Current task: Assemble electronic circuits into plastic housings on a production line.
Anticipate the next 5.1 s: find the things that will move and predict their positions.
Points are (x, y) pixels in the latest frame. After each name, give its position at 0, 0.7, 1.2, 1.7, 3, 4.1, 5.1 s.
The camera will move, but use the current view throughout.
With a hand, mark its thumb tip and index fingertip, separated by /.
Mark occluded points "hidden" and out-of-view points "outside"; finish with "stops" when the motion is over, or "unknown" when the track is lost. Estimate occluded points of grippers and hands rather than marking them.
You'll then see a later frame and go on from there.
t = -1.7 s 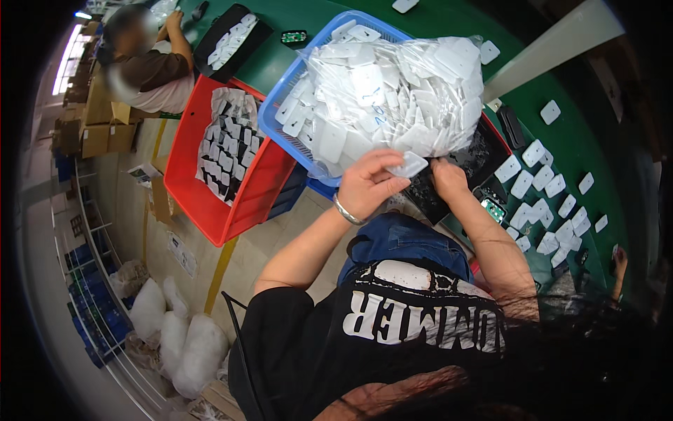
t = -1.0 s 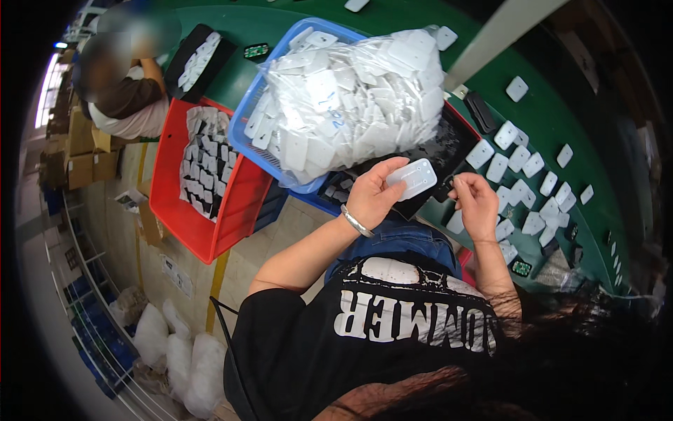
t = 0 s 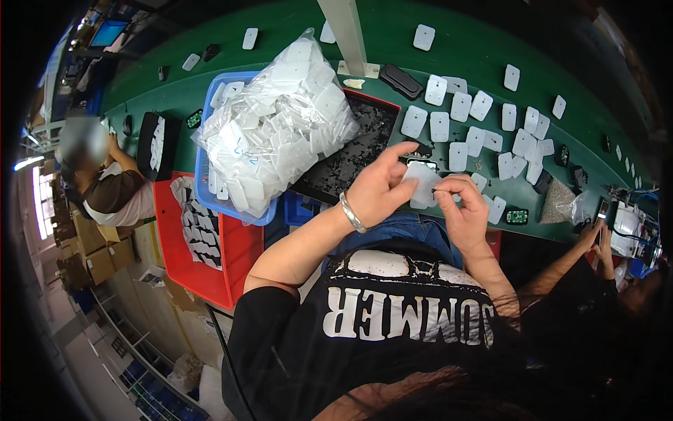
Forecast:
white plastic cover: (423, 183) (433, 182) (442, 182) (426, 183) (454, 208) (473, 208) (460, 210)
black housing with green circuit board: (423, 164) (423, 164) (423, 164) (423, 164) (423, 164) hidden (430, 197)
small black button: (435, 192) (441, 184) (441, 187) (430, 186) (458, 205) (476, 205) (463, 206)
left hand: (417, 182)/(424, 154) (432, 188)/(439, 169) (438, 199)/(443, 173) (431, 196)/(431, 168) (457, 212)/(464, 193) (434, 181)/(434, 167) (444, 188)/(449, 177)
right hand: (443, 192)/(447, 188) (448, 188)/(454, 184) (445, 191)/(456, 190) (442, 194)/(448, 189) (482, 189)/(461, 184) (499, 188)/(485, 187) (480, 187)/(468, 186)

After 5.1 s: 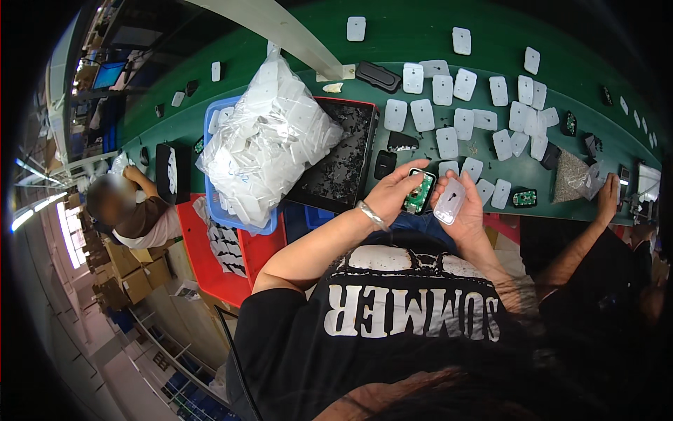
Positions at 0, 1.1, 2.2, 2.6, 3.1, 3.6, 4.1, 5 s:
white plastic cover: (450, 201) (447, 183) (456, 176) (448, 179) (438, 183) (428, 187) (417, 192) (416, 200)
black housing with green circuit board: (417, 192) (428, 179) (439, 177) (441, 182) (430, 183) (422, 179) (409, 182) (412, 191)
small black button: (453, 196) (448, 176) hidden hidden hidden hidden hidden hidden
left hand: (427, 181)/(434, 167) (433, 188)/(432, 157) (445, 194)/(446, 161) (444, 200)/(446, 165) (433, 200)/(428, 155) (424, 199)/(432, 159) (419, 198)/(423, 168) (417, 207)/(421, 180)
right hand: (471, 173)/(456, 174) (494, 160)/(447, 144) (483, 161)/(437, 149) (485, 165)/(443, 147) (475, 170)/(446, 153) (434, 192)/(431, 166) (429, 203)/(429, 171) (428, 212)/(430, 184)

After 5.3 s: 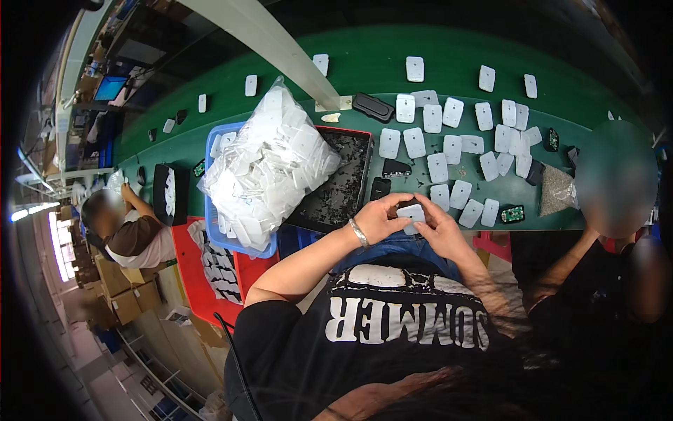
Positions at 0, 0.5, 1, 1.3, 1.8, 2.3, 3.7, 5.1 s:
white plastic cover: (411, 217) (444, 203) (460, 218) (510, 192) (516, 183) (507, 187) (495, 175) (495, 175)
black housing with green circuit board: (407, 209) (438, 195) hidden hidden hidden hidden hidden hidden
assembled unit with white cover: (489, 166) (489, 166) (489, 166) (489, 166) (489, 166) (489, 166) (489, 166) (406, 68)
left hand: (411, 224)/(415, 199) outside (285, 415)/outside outside outside outside outside (305, 367)/(237, 398)
right hand: (423, 225)/(423, 196) (450, 214)/(452, 186) (467, 229)/(471, 205) (515, 199)/(523, 182) (521, 191)/(527, 171) (513, 193)/(513, 173) (517, 188)/(522, 173) (412, 75)/(430, 57)

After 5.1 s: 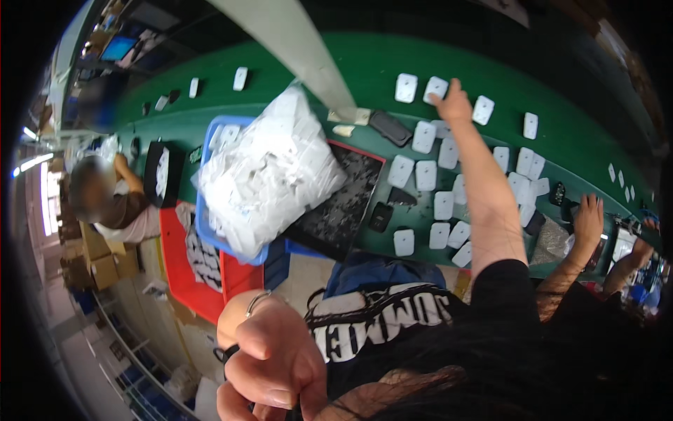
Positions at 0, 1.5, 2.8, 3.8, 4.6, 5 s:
assembled unit with white cover: (435, 91) (373, 99) stops
white plastic cover: hidden hidden (288, 228) (333, 242) (384, 254) (385, 250)
small black button: hidden hidden hidden (349, 241) (387, 255) (388, 250)
left hand: outside (274, 199)/(268, 193) (279, 226)/(285, 213) (326, 240)/(333, 227) (385, 259)/(394, 241) (386, 253)/(394, 231)
right hand: (438, 97)/(460, 81) (386, 238)/(386, 233) (368, 184)/(370, 183) (361, 245)/(359, 238) (401, 261)/(401, 256) (402, 258)/(399, 253)

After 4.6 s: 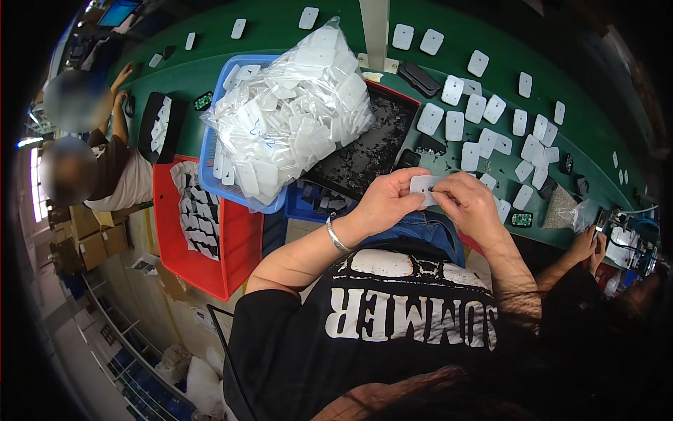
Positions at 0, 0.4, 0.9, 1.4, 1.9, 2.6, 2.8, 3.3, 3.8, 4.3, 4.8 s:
white plastic cover: (426, 189) (430, 183) (440, 169) (440, 181) (440, 183) (432, 183) (430, 182) (432, 180) (418, 172) (423, 177) (438, 180)
small black button: (430, 189) (434, 182) (447, 166) (444, 181) (442, 183) (439, 185) (438, 184) (436, 183) hidden hidden hidden
left hand: (427, 195)/(435, 178) (431, 186)/(438, 165) (441, 172)/(447, 154) (442, 183)/(447, 161) (438, 185)/(445, 169) (438, 197)/(444, 167) (437, 194)/(441, 166) (438, 194)/(441, 166) (423, 187)/(427, 165) (426, 190)/(433, 170) (441, 194)/(446, 173)
right hand: (445, 197)/(446, 190) (448, 192)/(447, 184) (453, 174)/(455, 171) (453, 187)/(460, 181) (452, 190)/(458, 187) (451, 190)/(457, 189) (450, 190)/(455, 188) (451, 189)/(456, 193) (436, 187)/(444, 191) (440, 191)/(448, 196) (447, 193)/(459, 175)

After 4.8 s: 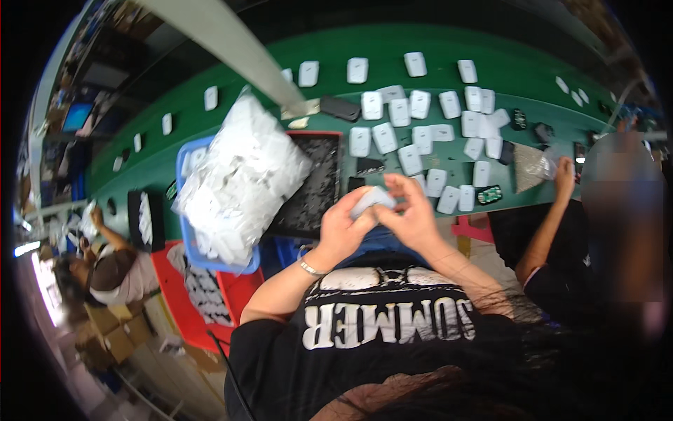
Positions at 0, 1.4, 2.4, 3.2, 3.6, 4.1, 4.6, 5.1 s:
white plastic cover: (372, 201) (377, 210) (376, 210) (383, 202) (392, 186) (395, 190) (397, 196) (407, 196)
small black button: hidden (387, 209) hidden hidden (396, 188) (400, 191) (406, 193) (412, 195)
left hand: (379, 212)/(379, 191) (385, 221)/(386, 193) (385, 222)/(384, 194) (387, 211)/(388, 188) (395, 196)/(397, 176) (398, 199)/(399, 180) (403, 207)/(404, 184) (406, 209)/(408, 182)
right hand: (384, 209)/(390, 189) (397, 208)/(400, 198) (397, 212)/(398, 208) (394, 207)/(397, 195) (406, 190)/(402, 179) (410, 192)/(403, 186) (410, 197)/(405, 189) (420, 198)/(415, 185)

